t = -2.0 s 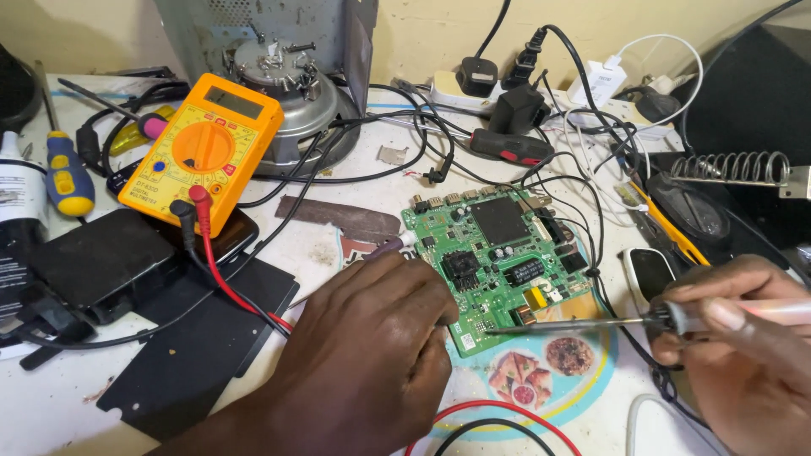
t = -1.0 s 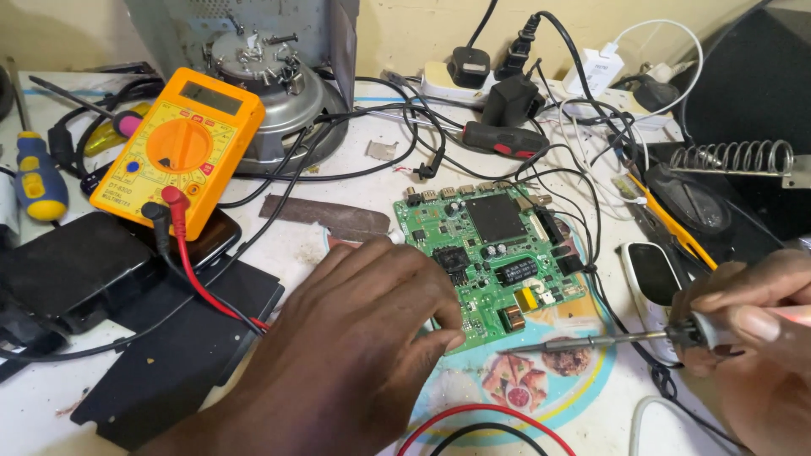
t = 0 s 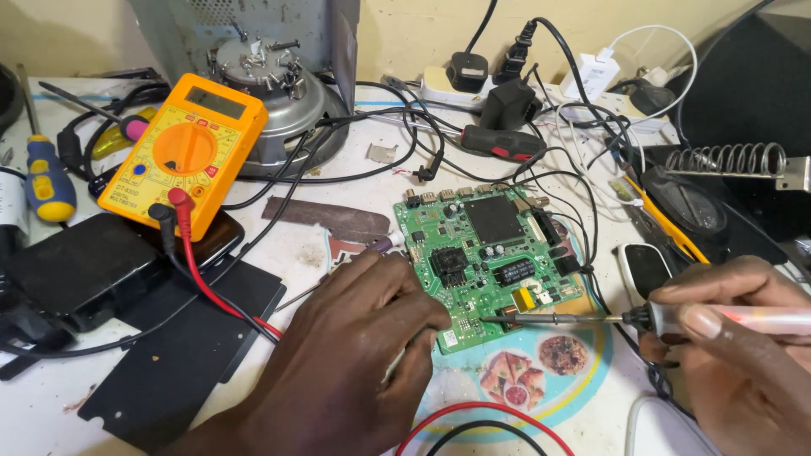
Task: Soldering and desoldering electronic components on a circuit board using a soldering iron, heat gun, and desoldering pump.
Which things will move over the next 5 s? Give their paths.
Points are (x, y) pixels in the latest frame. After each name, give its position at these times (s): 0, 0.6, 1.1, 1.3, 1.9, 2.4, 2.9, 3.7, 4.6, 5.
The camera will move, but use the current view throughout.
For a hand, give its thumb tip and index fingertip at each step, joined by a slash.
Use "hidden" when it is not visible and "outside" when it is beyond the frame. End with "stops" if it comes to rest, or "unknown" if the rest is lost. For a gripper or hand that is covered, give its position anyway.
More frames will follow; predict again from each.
soldering iron with translucent handle: (705, 318) (689, 318) (694, 318) (686, 320) (685, 320) (691, 319) (689, 343) (737, 333) (611, 305) (572, 304)
left hand: (423, 331)/(442, 326) (406, 336)/(422, 338) (404, 340)/(425, 337) (407, 339)/(427, 338) (408, 342)/(428, 342) (409, 334)/(440, 324) (406, 331)/(424, 330) (422, 360)/(420, 352) (425, 343)/(432, 348) (443, 335)/(454, 326)
right hand: (698, 314)/(672, 305) (692, 313)/(668, 300) (699, 312)/(672, 299) (693, 312)/(668, 300) (688, 306)/(664, 301) (695, 307)/(657, 303) (688, 334)/(658, 320) (743, 324)/(712, 315) (545, 345)/(567, 260) (512, 345)/(517, 267)

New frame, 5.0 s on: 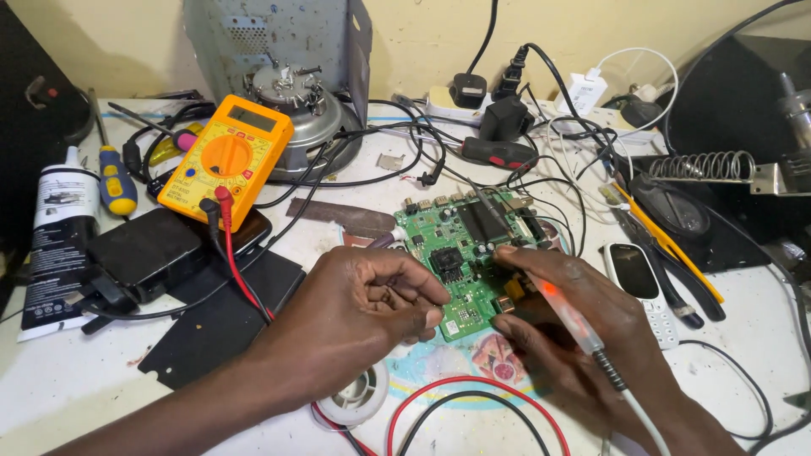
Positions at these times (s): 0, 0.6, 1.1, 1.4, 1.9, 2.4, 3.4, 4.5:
soldering iron with translucent handle: (547, 286) (545, 290) (548, 291) (546, 290) (545, 290) (548, 293) (667, 278) outside
left hand: (438, 313)/(448, 307) (458, 317)/(466, 321) (448, 315)/(454, 314) (449, 314)/(452, 322) (451, 312)/(453, 321) (453, 310)/(458, 316) (419, 258)/(427, 296) (404, 314)/(410, 295)
right hand: (497, 322)/(501, 255) (497, 326)/(503, 259) (497, 328)/(504, 256) (495, 327)/(503, 258) (493, 327)/(503, 254) (494, 327)/(504, 254) (664, 272)/(634, 222) outside

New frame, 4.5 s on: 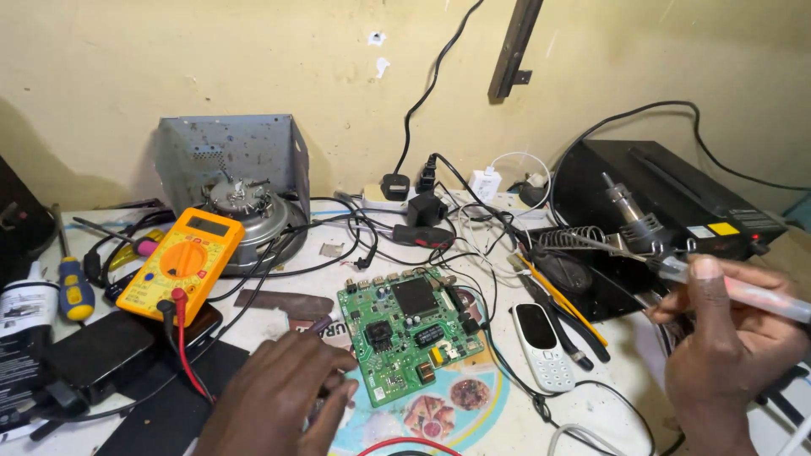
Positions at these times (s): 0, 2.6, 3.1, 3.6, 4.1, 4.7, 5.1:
black hot air gun: (644, 232) (558, 240) (611, 273) (634, 287) (576, 305) (565, 307) (561, 309)
purple precision screwdriver: hidden (315, 275) (360, 307) stops
left hand: (342, 385)/(347, 367) (312, 299)/(308, 301) (361, 307)/(361, 309) (359, 316)/(359, 318) (364, 314)/(366, 318) stops
right hand: (708, 259)/(708, 267) (606, 244)/(586, 220) unknown

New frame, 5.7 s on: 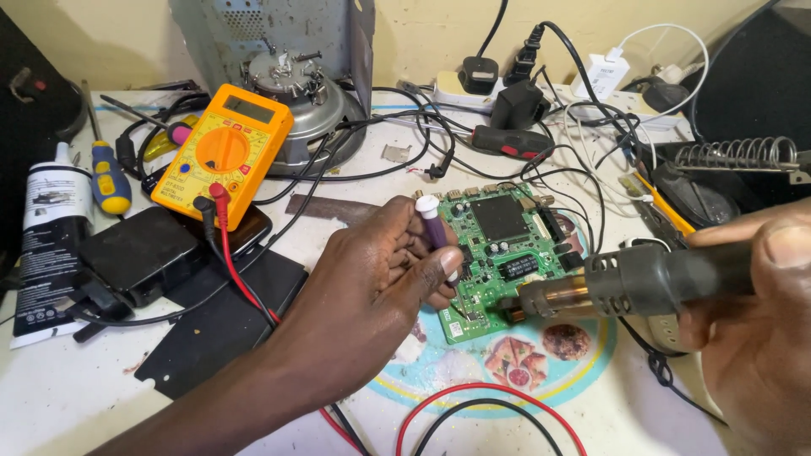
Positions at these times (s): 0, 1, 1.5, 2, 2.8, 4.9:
black hot air gun: (659, 279) (652, 282) (653, 307) outside outside outside
right hand: (783, 231)/(706, 250) (769, 233)/(699, 251) (765, 279)/(707, 272) outside outside outside

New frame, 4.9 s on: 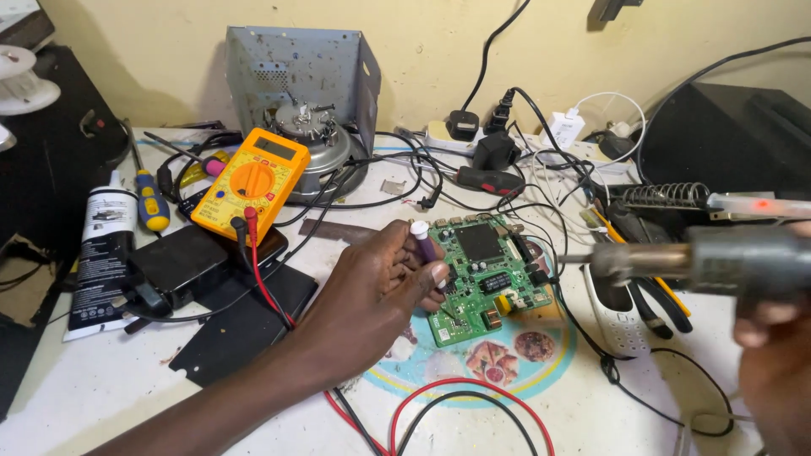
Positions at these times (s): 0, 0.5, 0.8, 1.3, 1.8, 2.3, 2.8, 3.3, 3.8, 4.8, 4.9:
black hot air gun: (760, 261) (610, 276) (600, 287) (593, 299) (597, 300) (594, 303) stops
right hand: (763, 293)/(777, 256) (663, 228)/(632, 242) (653, 248)/(650, 266) (636, 267)/(611, 278) (644, 266)/(617, 275) (637, 267)/(615, 281) stops

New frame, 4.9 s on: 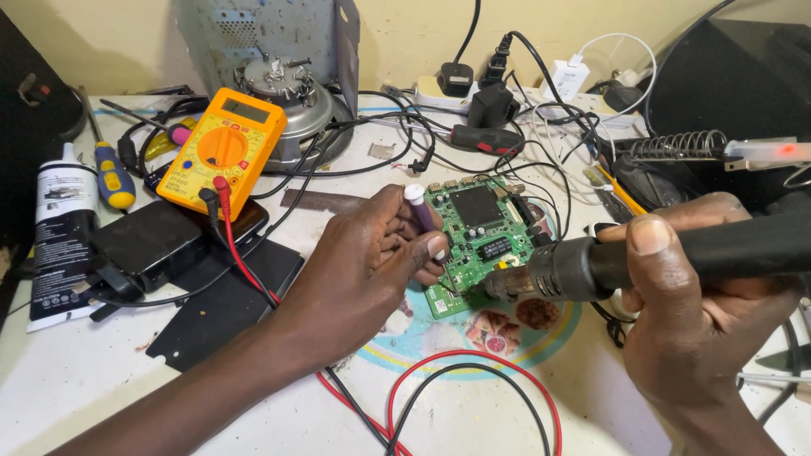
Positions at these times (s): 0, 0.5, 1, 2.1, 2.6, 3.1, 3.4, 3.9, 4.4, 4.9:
purple precision screwdriver: (430, 229) (434, 232) (437, 234) (440, 234) (440, 235) (439, 236) (439, 235) (441, 237) (443, 238) (448, 241)
left hand: (444, 238)/(437, 237) (446, 239)/(441, 241) (450, 242)/(444, 244) (452, 242)/(450, 249) (454, 242)/(449, 251) (454, 242)/(449, 251) (455, 243)/(448, 251) (454, 244)/(449, 253) stops
right hand: (651, 225)/(619, 240) (651, 219)/(621, 238) (653, 216)/(631, 233) (630, 223)/(625, 252) (616, 239)/(613, 266) (624, 232)/(621, 256) (633, 225)/(634, 255) (617, 228)/(620, 255) (625, 223)/(630, 262) (612, 223)/(616, 251)

